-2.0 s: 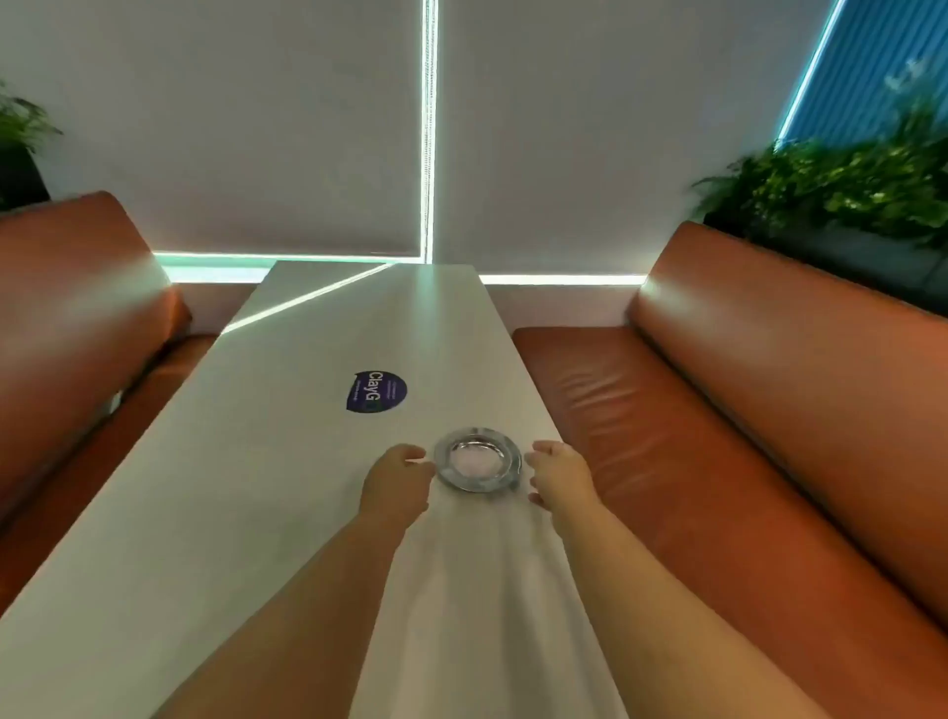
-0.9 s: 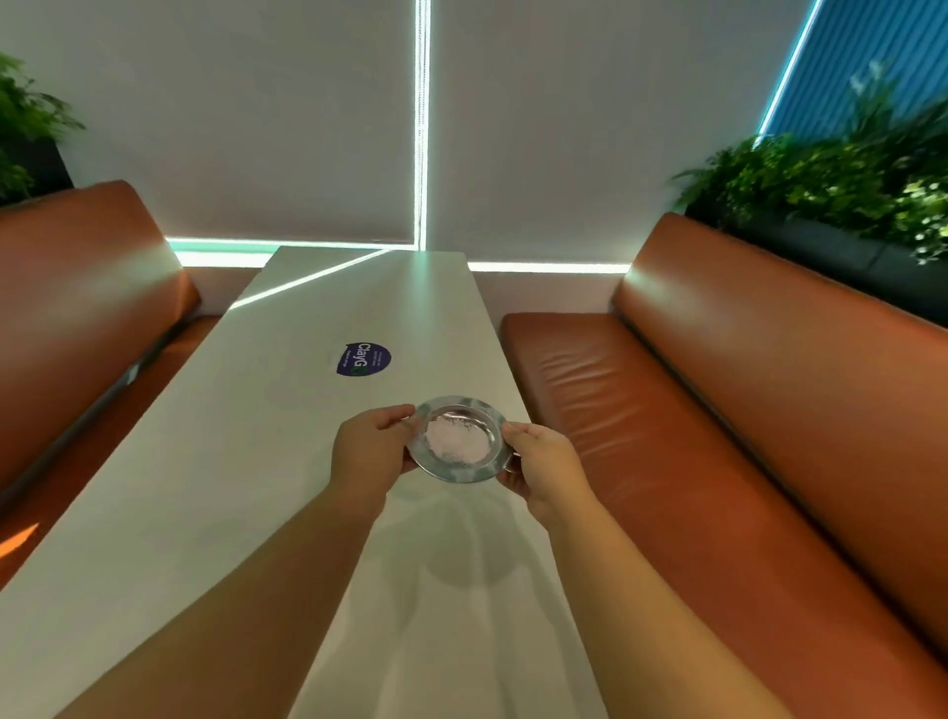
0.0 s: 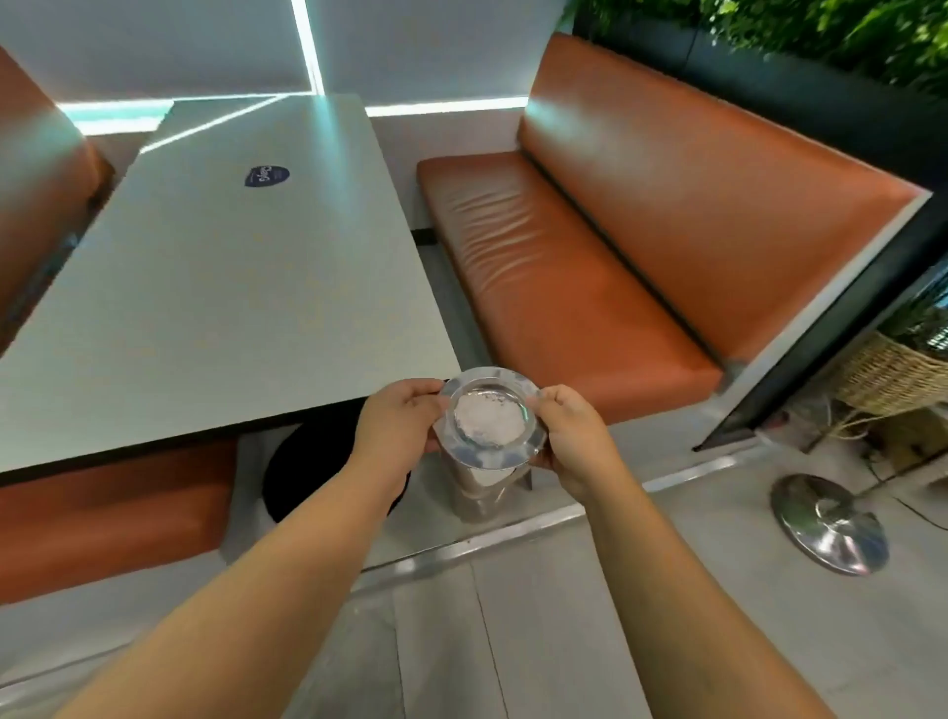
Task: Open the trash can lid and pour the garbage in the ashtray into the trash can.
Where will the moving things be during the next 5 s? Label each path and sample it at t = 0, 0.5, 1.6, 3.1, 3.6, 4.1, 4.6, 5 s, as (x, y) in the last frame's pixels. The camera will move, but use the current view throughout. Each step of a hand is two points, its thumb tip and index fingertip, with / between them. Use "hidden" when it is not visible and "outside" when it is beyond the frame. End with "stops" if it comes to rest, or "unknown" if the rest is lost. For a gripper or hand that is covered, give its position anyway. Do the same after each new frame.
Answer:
round metal ashtray: (490, 418) (540, 428) (506, 463) (504, 459) (500, 456) (512, 449) stops
white trash can swing lid: (490, 470) (490, 470) (480, 432) stops
white tissue waste: (489, 418) (540, 427) (504, 467) hidden hidden hidden hidden hidden
left hand: (442, 401)/(450, 389) (487, 428)/(494, 422) (464, 454)/(459, 416) stops
right hand: (527, 403)/(526, 410) (564, 417)/(565, 427) (515, 464)/(519, 470) (504, 476)/(510, 488) (501, 473)/(504, 484) (509, 467)/(509, 479) stops

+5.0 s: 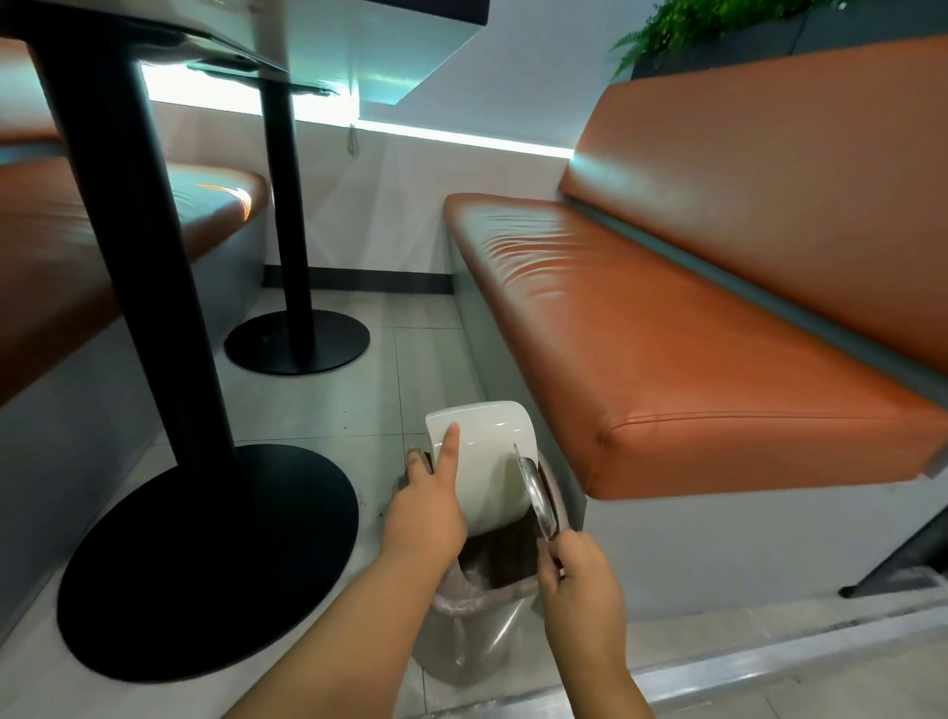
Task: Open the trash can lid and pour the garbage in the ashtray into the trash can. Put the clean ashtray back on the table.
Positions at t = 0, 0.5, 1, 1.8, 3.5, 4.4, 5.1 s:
round metal ashtray: (538, 497) (517, 510) (535, 488) (551, 473) outside (210, 1) (226, 43)
white trash can swing lid: (483, 463) (481, 458) (482, 459) (486, 509) hidden hidden hidden
left hand: (448, 508)/(445, 420) (449, 507)/(446, 420) (448, 506)/(445, 420) (485, 431)/(442, 402) outside outside/(171, 3) (183, 31)/(190, 50)
right hand: (545, 552)/(551, 573) (531, 572)/(528, 574) (537, 581)/(538, 573) (564, 496)/(573, 518) outside outside/(246, 16) (259, 36)/(266, 54)

